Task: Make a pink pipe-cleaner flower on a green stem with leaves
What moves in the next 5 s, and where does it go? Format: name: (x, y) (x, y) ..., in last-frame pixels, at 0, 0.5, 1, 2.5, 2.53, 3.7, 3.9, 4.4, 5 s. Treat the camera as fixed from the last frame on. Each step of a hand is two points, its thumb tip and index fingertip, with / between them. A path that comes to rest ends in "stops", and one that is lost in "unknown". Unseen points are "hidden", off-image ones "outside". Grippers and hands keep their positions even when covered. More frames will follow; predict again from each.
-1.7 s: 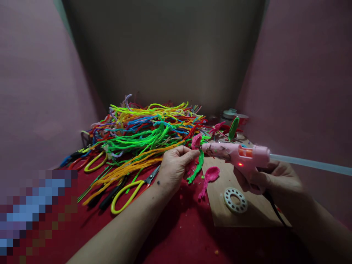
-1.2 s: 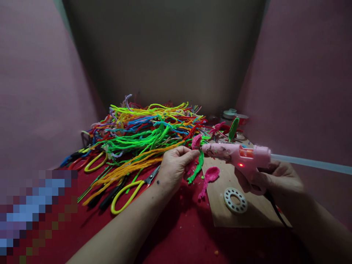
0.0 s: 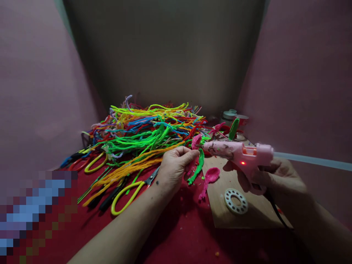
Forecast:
pink hot glue gun: (247, 157) (248, 158) (249, 158) (258, 146) (258, 146) (276, 156) (267, 171) (270, 178) (285, 185)
pink pipe-cleaner petal: (196, 142) (196, 142) (196, 141) (197, 144) (197, 143) (194, 142) (192, 140) (190, 140) (189, 141)
left hand: (201, 151)/(193, 159) (201, 151)/(194, 159) (201, 152)/(194, 159) (200, 153)/(193, 161) (200, 153)/(193, 161) (199, 149)/(193, 157) (199, 148)/(192, 155) (197, 147)/(191, 152) (195, 146)/(190, 155)
right hand: (248, 172)/(238, 172) (249, 174)/(242, 179) (249, 176)/(248, 180) (257, 162)/(244, 160) (257, 162)/(244, 161) (269, 167)/(265, 159) (278, 181)/(267, 162) (282, 184)/(269, 172) (215, 173)/(214, 173)

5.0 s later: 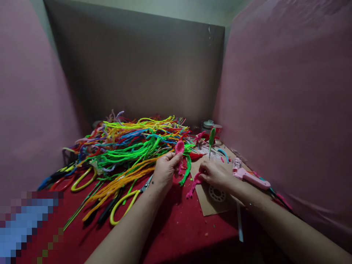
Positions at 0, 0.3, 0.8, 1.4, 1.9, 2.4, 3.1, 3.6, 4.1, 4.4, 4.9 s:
pink pipe-cleaner petal: (179, 149) (184, 153) (186, 156) (188, 155) (185, 153) (189, 154) (195, 156) (197, 160) (198, 156) (197, 160) (197, 160)
pink pipe-cleaner petal: (197, 180) (196, 166) (196, 160) (198, 156) (196, 155) (200, 156) (204, 154) (201, 159) (201, 157) (201, 159) (201, 160)
left hand: (184, 152)/(180, 160) (190, 159)/(186, 163) (194, 165)/(187, 167) (196, 164)/(191, 165) (193, 162)/(185, 164) (195, 163)/(189, 166) (197, 164)/(191, 168) (206, 170)/(198, 172) (197, 165)/(192, 151) (200, 169)/(200, 156) (198, 168)/(200, 158)
right hand: (201, 174)/(200, 174) (198, 162)/(200, 164) (196, 159)/(196, 157) (197, 165)/(193, 154) (197, 161)/(195, 150) (196, 162)/(195, 155) (204, 158)/(198, 155) (202, 162)/(197, 158) (202, 159)/(198, 154) (200, 162)/(197, 156) (200, 166)/(197, 157)

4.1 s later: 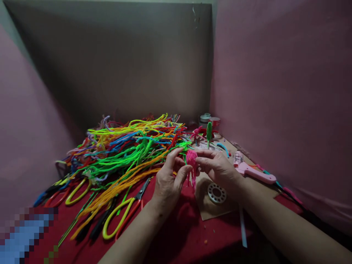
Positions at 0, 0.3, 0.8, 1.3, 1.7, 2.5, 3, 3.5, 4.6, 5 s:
pink pipe-cleaner petal: (190, 158) (190, 162) (189, 162) (191, 157) (181, 156) (195, 163) (196, 164) (194, 163) stops
pink pipe-cleaner petal: (193, 158) (193, 161) (192, 162) (194, 157) (184, 156) (197, 165) (197, 168) (195, 166) stops
left hand: (190, 168)/(184, 152) (193, 171)/(192, 157) (191, 171)/(193, 159) (196, 170)/(192, 164) (185, 164)/(187, 171) (189, 172)/(194, 162) (185, 173)/(187, 158) (188, 172)/(190, 163) (190, 167)/(192, 165) (190, 165)/(191, 168)
right hand: (195, 161)/(191, 155) (193, 163)/(190, 157) (193, 168)/(189, 158) (195, 163)/(192, 154) (202, 161)/(197, 146) (198, 156)/(201, 157) (205, 147)/(205, 155) (196, 168)/(192, 155) (198, 164)/(196, 159) (196, 162)/(195, 158)

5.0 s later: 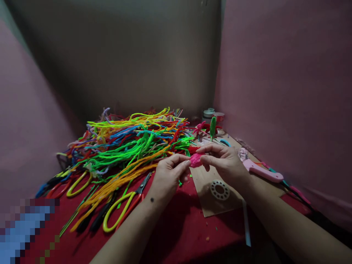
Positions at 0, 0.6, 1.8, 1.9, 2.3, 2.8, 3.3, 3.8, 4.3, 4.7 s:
pink pipe-cleaner petal: (195, 159) (193, 160) (190, 157) (190, 157) (200, 157) (203, 161) (204, 161) (203, 162) (201, 161) (197, 156)
pink pipe-cleaner petal: (196, 162) (195, 162) (192, 159) (191, 159) (201, 160) (204, 164) (205, 164) (204, 166) (202, 164) (198, 158)
left hand: (192, 160)/(194, 163) (195, 164)/(191, 170) (193, 160)/(190, 168) (192, 161)/(190, 166) (188, 166)/(195, 159) (190, 170)/(197, 162) (191, 170)/(197, 164) (193, 171)/(197, 166) (191, 169)/(196, 164) (192, 163)/(187, 155)
right hand: (199, 158)/(198, 154) (195, 154)/(197, 154) (192, 157)/(193, 154) (193, 157)/(194, 154) (205, 166)/(204, 152) (209, 169)/(208, 157) (212, 169)/(210, 158) (215, 164)/(215, 160) (211, 161)/(213, 157) (205, 151)/(205, 150)

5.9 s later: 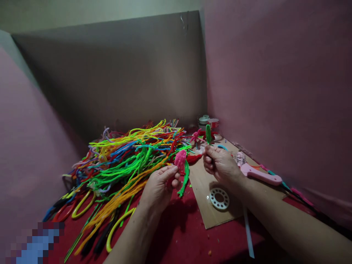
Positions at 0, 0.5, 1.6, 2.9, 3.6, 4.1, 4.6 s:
pink pipe-cleaner petal: (180, 159) (179, 159) (179, 159) (192, 165) (173, 155) (183, 158) (193, 163)
pink pipe-cleaner petal: (182, 161) (181, 161) (182, 160) (193, 166) (175, 156) (185, 160) (195, 165)
left hand: (179, 168)/(178, 172) (179, 168)/(178, 170) (179, 167)/(180, 168) (190, 174)/(192, 179) (174, 164)/(175, 168) (182, 167)/(182, 170) (191, 172)/(191, 173)
right hand: (206, 145)/(206, 154) (200, 154)/(203, 158) (197, 156)/(200, 158) (200, 154)/(203, 155) (216, 148)/(220, 142) (198, 157)/(196, 154) (191, 173)/(189, 165)

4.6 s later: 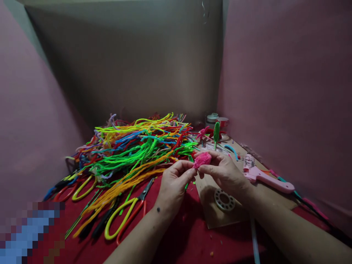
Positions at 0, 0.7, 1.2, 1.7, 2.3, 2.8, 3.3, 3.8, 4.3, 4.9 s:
pink pipe-cleaner petal: (202, 159) (199, 160) (188, 157) (190, 158) (183, 153) (183, 151) (183, 151) (178, 148) (192, 158) (188, 155)
pink pipe-cleaner petal: (203, 161) (200, 163) (190, 160) (191, 160) (185, 155) (184, 154) (184, 154) (179, 150) (193, 161) (189, 158)
left hand: (199, 168)/(198, 169) (190, 169)/(192, 166) (180, 163)/(183, 163) (180, 163)/(183, 163) (175, 160)/(177, 158) (175, 159)/(176, 158) (174, 159)/(175, 156) (175, 155)/(172, 154) (184, 164)/(184, 162) (182, 161)/(180, 159)
right hand: (199, 168)/(197, 160) (214, 153)/(217, 132) (232, 135)/(236, 137) (219, 142)/(224, 149) (218, 141)/(216, 142) (205, 160)/(196, 152) (215, 145)/(215, 150) (211, 148)/(210, 147) (205, 157)/(199, 158) (215, 147)/(212, 154)

